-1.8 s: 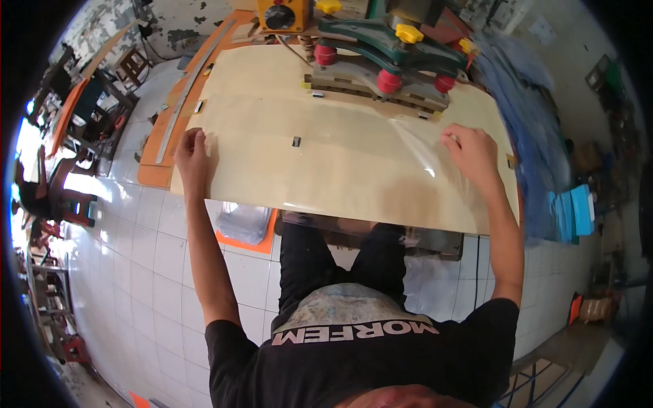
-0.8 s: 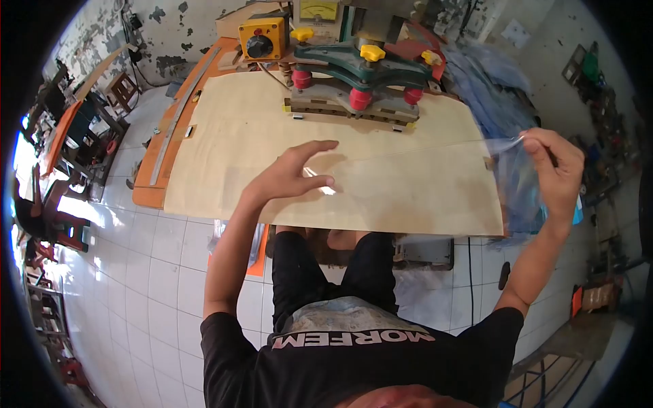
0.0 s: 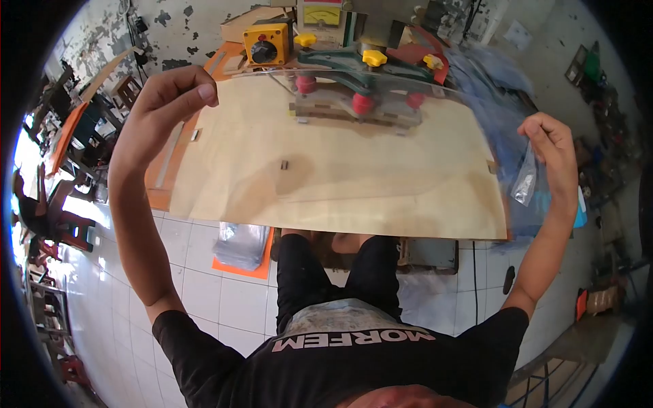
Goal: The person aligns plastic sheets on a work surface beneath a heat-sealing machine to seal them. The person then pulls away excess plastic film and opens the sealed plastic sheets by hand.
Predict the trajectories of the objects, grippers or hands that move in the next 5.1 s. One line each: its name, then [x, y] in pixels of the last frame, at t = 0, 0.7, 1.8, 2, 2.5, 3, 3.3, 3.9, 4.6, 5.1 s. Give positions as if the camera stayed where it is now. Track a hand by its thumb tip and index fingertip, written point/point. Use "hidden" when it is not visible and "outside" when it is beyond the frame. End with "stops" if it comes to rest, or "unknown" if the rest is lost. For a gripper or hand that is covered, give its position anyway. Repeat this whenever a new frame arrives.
large clear plastic sheet: [362, 138] [378, 152] [363, 244] [361, 266] [361, 206] [359, 208] [357, 215] [348, 204] [346, 187] [346, 179]
left hand: [211, 87]/[206, 104] [204, 75]/[193, 96] [206, 275]/[169, 205] [212, 323]/[177, 230] [287, 208]/[294, 165] [275, 229]/[284, 186] [270, 227]/[278, 204] [231, 165]/[237, 163] [255, 133]/[255, 136] [253, 126]/[252, 123]
right hand: [529, 121]/[523, 134] [527, 117]/[521, 132] [551, 230]/[551, 222] [553, 236]/[552, 229] [433, 182]/[437, 171] [440, 235]/[437, 194] [436, 241]/[437, 215] [474, 186]/[471, 184] [438, 150]/[442, 151] [450, 147]/[451, 147]

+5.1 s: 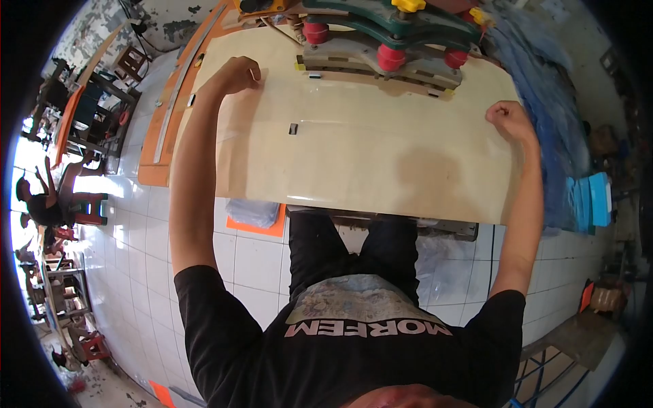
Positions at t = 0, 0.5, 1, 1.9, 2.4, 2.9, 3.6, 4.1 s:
large clear plastic sheet: [367, 145] [363, 138] [356, 139] [356, 142] [357, 141] [363, 146] [358, 142] [356, 141]
left hand: [255, 84]/[254, 80] [250, 74]/[253, 61] [287, 69]/[276, 58] stops

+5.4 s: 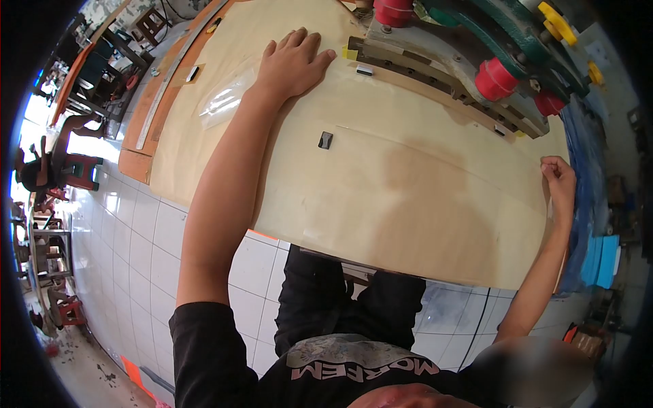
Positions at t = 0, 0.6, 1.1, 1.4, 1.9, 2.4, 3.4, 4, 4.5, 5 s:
large clear plastic sheet: [398, 167] [396, 169] [390, 174] [390, 172] [400, 174] [416, 172] [439, 189] hidden hidden [435, 184]
right hand: [544, 165]/[543, 162] [545, 168]/[545, 163] [547, 166]/[545, 163] [547, 166]/[545, 163] [548, 167]/[546, 164] [617, 188]/[618, 185] [588, 270]/[585, 275] [597, 282]/[587, 285] [595, 288]/[587, 285] [596, 288]/[587, 287]

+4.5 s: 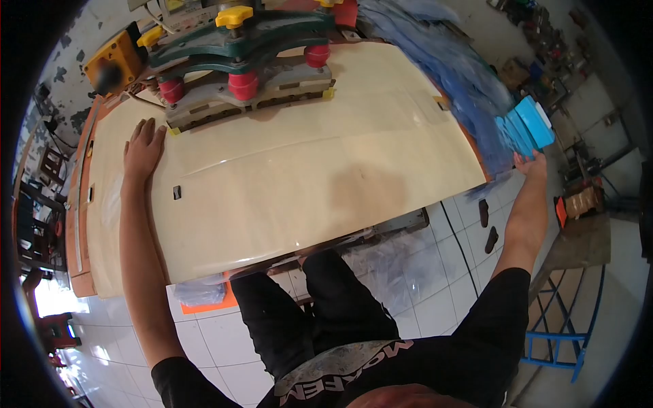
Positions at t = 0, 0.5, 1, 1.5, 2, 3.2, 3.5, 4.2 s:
large clear plastic sheet: hidden [285, 173] [284, 171] [285, 170] [285, 168] [259, 173] stops
clear plastic film strip: hidden hidden hidden hidden hidden [386, 202] [394, 181] [438, 195]
right hand: [534, 149]/[525, 155] [536, 149]/[526, 156] [534, 154]/[526, 159] [527, 152]/[523, 152] [546, 115]/[543, 116] [423, 247]/[415, 255] [442, 240]/[443, 237] [497, 254]/[498, 250]

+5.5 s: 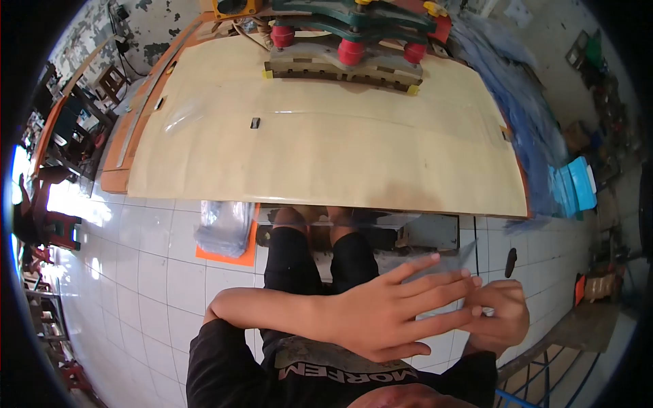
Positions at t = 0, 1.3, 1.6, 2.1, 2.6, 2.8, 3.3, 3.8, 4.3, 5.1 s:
clear plastic film strip: [449, 265] [381, 229] [344, 229] [341, 226] [329, 214] [328, 210] [327, 209] [329, 208] stops
left hand: [436, 338]/[468, 311] [267, 222]/[284, 214] [266, 248]/[247, 223] [255, 223]/[243, 198] [251, 217]/[244, 198] [245, 211]/[238, 194] [248, 216]/[238, 200] [251, 216]/[236, 198] [245, 201]/[249, 187] [249, 201]/[254, 187]
right hand: [462, 322]/[454, 318] [497, 222]/[504, 225] [431, 254]/[443, 234] [439, 227]/[443, 220] [428, 223]/[432, 210] [430, 212]/[432, 203] [428, 217]/[431, 208] [422, 223]/[433, 208] [420, 208]/[423, 198] [421, 203]/[421, 196]

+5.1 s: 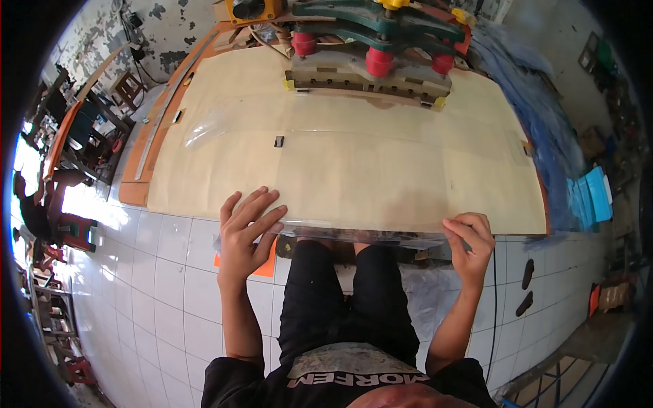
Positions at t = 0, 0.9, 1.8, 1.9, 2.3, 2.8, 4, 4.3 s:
left hand: [276, 224]/[282, 209] [280, 224]/[283, 208] [279, 227]/[281, 205] [284, 235]/[282, 207] [286, 237]/[284, 210] unknown
right hand: [448, 226]/[448, 220] [435, 237]/[444, 222] [437, 237]/[445, 221] [438, 238]/[444, 222] [434, 243]/[444, 222] [432, 245]/[444, 221] [438, 243]/[450, 222] [466, 224]/[469, 211]

